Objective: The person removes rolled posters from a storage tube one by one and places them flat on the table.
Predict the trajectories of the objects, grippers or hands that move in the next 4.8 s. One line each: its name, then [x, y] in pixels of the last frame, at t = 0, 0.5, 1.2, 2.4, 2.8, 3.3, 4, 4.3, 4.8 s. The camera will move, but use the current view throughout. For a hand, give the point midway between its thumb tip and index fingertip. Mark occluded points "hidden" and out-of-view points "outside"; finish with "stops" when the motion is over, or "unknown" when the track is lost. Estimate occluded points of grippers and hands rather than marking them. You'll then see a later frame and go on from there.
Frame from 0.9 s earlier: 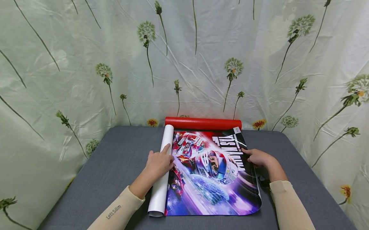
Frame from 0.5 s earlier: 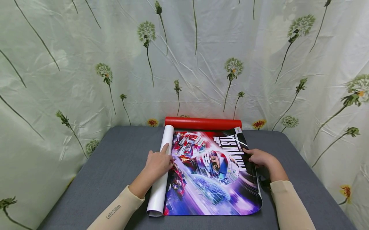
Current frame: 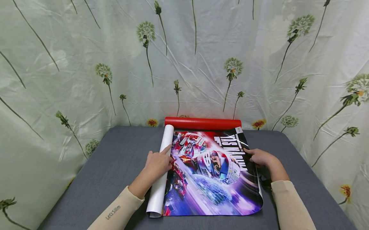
left hand: [169, 165] [169, 165] [168, 164] [160, 165] [160, 164] [159, 165] [158, 162] [156, 162] [149, 159]
right hand: [247, 155] [249, 155] [250, 155] [251, 156] [252, 156] [254, 157] [257, 157] [258, 158] [260, 159]

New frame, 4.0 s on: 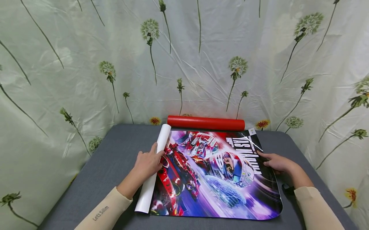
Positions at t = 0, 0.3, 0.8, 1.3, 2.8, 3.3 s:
colorful racing poster: [209, 171] [209, 170] [209, 171] [209, 170] [208, 158] [205, 157]
left hand: [161, 160] [158, 161] [152, 158] [146, 155] [134, 137] [131, 138]
right hand: [260, 158] [262, 158] [263, 159] [266, 160] [285, 153] [284, 153]

